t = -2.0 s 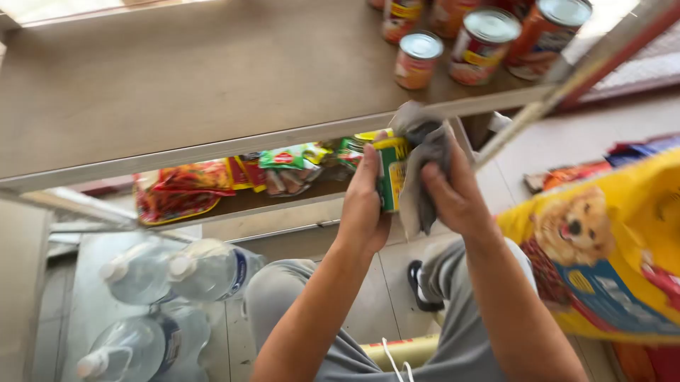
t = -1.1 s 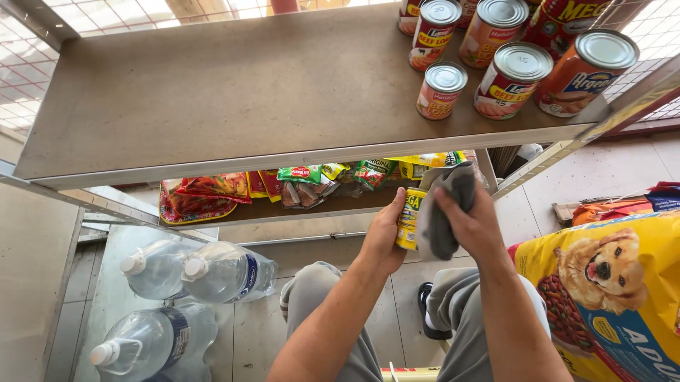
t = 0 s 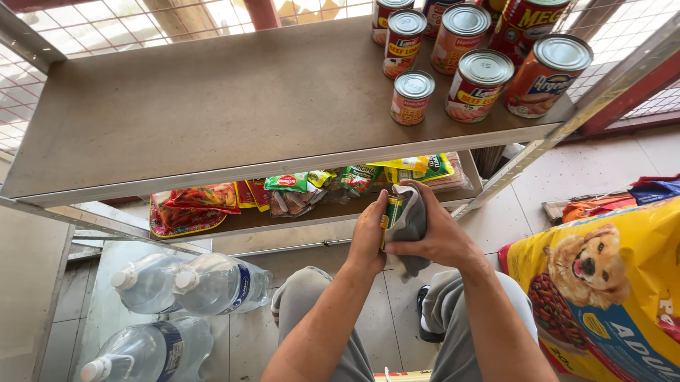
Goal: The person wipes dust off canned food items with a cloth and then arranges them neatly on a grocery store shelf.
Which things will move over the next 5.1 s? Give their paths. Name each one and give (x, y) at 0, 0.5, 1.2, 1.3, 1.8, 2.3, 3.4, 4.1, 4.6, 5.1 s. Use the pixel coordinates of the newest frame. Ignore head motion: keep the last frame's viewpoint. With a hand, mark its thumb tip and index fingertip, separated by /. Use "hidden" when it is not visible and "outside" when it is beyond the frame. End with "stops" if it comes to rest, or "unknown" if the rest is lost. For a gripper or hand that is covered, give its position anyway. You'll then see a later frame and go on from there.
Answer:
green and yellow sardine can: (391, 214) (383, 206) (393, 227) (395, 232) (398, 234) (421, 243) (424, 242) stops
grey cleaning cloth: (409, 226) (398, 224) (415, 221) (419, 221) (423, 222) (448, 239) (452, 233) (466, 229) (454, 234) (452, 233)
left hand: (382, 188)/(393, 206) (372, 190)/(386, 203) (391, 200)/(407, 207) (394, 199)/(409, 206) (395, 198)/(412, 204) (426, 210)/(433, 216) (428, 211)/(432, 224) (434, 216)/(440, 230) (436, 215)/(434, 229) (423, 212)/(437, 229)
right hand: (383, 255)/(400, 182) (377, 241)/(399, 181) (392, 237)/(412, 190) (404, 221)/(410, 194) (412, 220)/(417, 185) (424, 243)/(444, 201) (423, 232)/(442, 221) (450, 216)/(457, 221) (433, 226)/(447, 216) (432, 236)/(451, 203)

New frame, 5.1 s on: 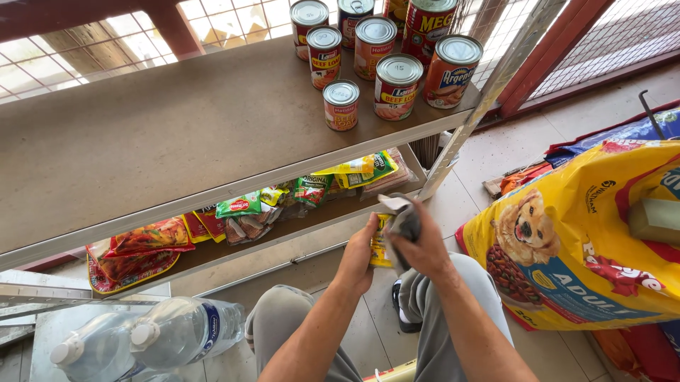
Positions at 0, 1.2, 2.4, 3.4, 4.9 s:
green and yellow sardine can: (381, 241) (365, 219) (348, 213) stops
grey cleaning cloth: (402, 227) (375, 183) (364, 224) (357, 230) (367, 229)
left hand: (371, 212)/(388, 226) (403, 238)/(374, 200) (360, 220)/(353, 194) (361, 217)/(355, 193) (363, 215)/(351, 192)
right hand: (384, 234)/(395, 199) (377, 175)/(368, 184) (356, 237)/(353, 208) (346, 244)/(344, 212) (357, 239)/(353, 216)

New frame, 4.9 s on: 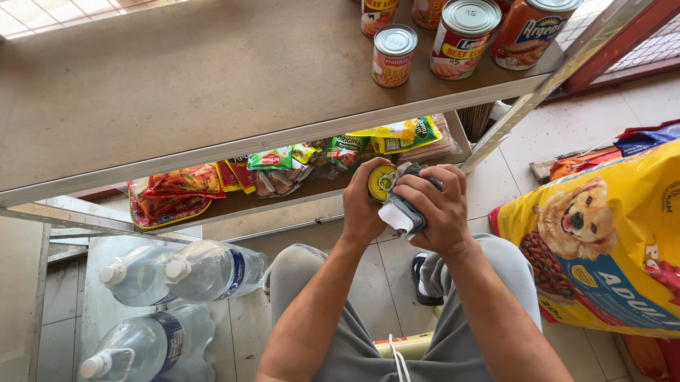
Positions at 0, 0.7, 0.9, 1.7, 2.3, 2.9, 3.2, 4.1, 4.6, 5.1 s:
grey cleaning cloth: (404, 207) (419, 199) (395, 203) (414, 210) (396, 213) (403, 213) (394, 206) (408, 199) (394, 204) (410, 209)
right hand: (392, 216)/(391, 190) (410, 209)/(414, 180) (384, 212)/(381, 184) (404, 216)/(400, 195) (385, 228)/(380, 199) (394, 226)/(389, 194) (383, 224)/(385, 187) (398, 202)/(398, 178) (382, 215)/(383, 184) (402, 219)/(396, 195)

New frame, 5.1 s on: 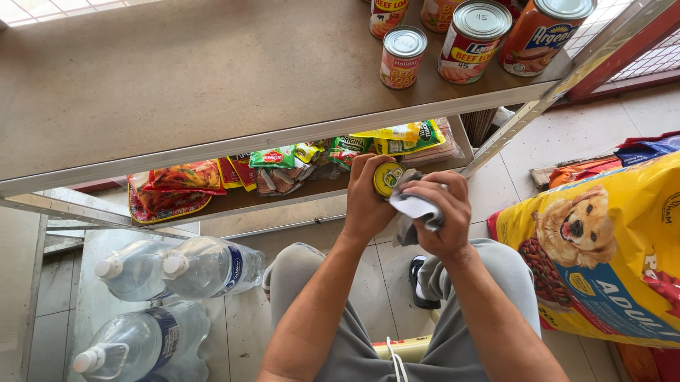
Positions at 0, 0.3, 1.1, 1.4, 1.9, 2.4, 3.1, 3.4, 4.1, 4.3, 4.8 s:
green and yellow sardine can: (388, 180) (390, 177) (392, 176) (393, 183) (372, 183) (379, 190) (371, 191) (375, 191) (381, 195) (373, 192) (379, 197)
grey cleaning cloth: (415, 207) (451, 193) (437, 188) (424, 186) (394, 197) (400, 197) (387, 198) (403, 197) (403, 196) (393, 212) (396, 208)
left hand: (404, 192)/(394, 160) (412, 185)/(386, 148) (417, 192)/(394, 156) (404, 202)/(396, 161) (389, 193)/(380, 162) (396, 196)/(391, 164) (381, 196)/(382, 167) (388, 201)/(382, 169) (395, 207)/(391, 173) (391, 205)/(387, 171) (400, 213)/(392, 172)
right hand: (408, 216)/(402, 192) (473, 179)/(452, 178) (458, 183)/(445, 176) (437, 195)/(424, 160) (380, 217)/(379, 182) (386, 208)/(388, 175) (375, 213)/(373, 178) (390, 207)/(388, 180) (389, 204)/(387, 181) (380, 224)/(370, 205) (384, 218)/(374, 198)

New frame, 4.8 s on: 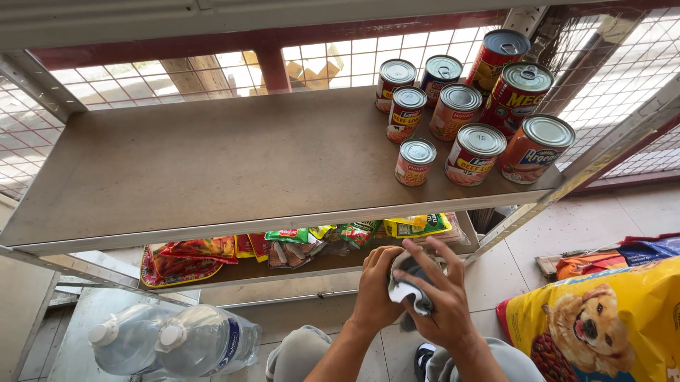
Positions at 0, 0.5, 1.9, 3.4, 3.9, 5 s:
green and yellow sardine can: (394, 274) hidden (397, 260) (394, 257) (401, 256) (394, 255)
grey cleaning cloth: (411, 286) (410, 281) (421, 266) (418, 277) (445, 264) (418, 280)
left hand: (415, 292)/(407, 251) (414, 286)/(408, 252) (402, 279)/(403, 242) (406, 274)/(401, 237) stops
right hand: (399, 296)/(391, 275) (398, 292)/(391, 269) (412, 265)/(400, 248) (405, 274)/(393, 269) (471, 258)/(445, 233) (420, 289)/(403, 263)

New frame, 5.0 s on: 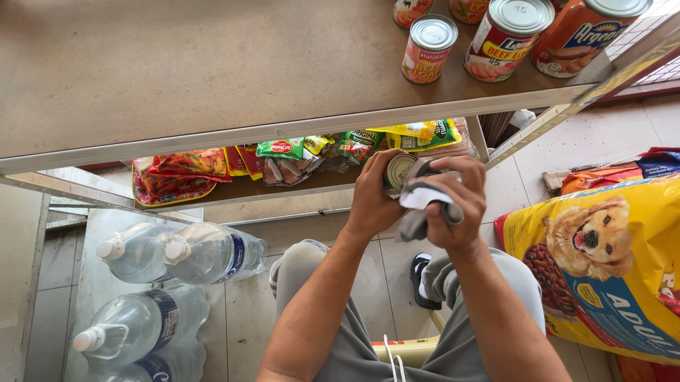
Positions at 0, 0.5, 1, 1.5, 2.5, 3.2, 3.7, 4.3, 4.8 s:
green and yellow sardine can: (399, 174) (406, 180) (404, 185) (406, 186) (406, 179) (416, 184) (426, 177) stops
grey cleaning cloth: (427, 202) (435, 191) (428, 190) (427, 191) (419, 187) (447, 177) (465, 180) (462, 181) (461, 185)
left hand: (413, 192)/(407, 153) (413, 201)/(414, 163) (413, 201)/(416, 164) (412, 203)/(418, 161) (401, 164)/(419, 162) (418, 179)/(424, 162) (433, 199)/(412, 155) (434, 196)/(430, 160) (442, 205)/(421, 157)
right hand: (429, 211)/(410, 183) (439, 193)/(421, 169) (424, 190)/(423, 169) (424, 192)/(417, 170) (384, 213)/(427, 150) (423, 172)/(436, 167) (446, 164)/(458, 161) (453, 156)/(464, 161) (465, 148)/(459, 156)

